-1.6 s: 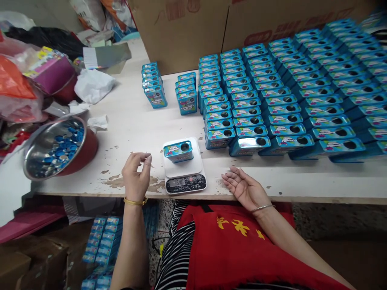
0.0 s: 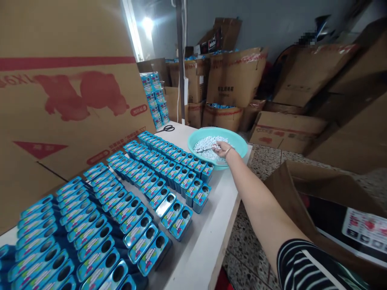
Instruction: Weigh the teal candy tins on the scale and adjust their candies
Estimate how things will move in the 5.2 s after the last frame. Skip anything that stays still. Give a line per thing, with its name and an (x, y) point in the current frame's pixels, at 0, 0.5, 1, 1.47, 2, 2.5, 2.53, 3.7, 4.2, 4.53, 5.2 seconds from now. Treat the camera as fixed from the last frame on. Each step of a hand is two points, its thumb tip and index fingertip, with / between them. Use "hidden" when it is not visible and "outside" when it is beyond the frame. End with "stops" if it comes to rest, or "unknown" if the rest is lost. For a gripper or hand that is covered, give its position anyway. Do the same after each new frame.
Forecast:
handful of white candies: (216, 148) (203, 187) outside hidden outside hidden hidden hidden outside outside outside
right hand: (212, 139)/(211, 141) outside unknown

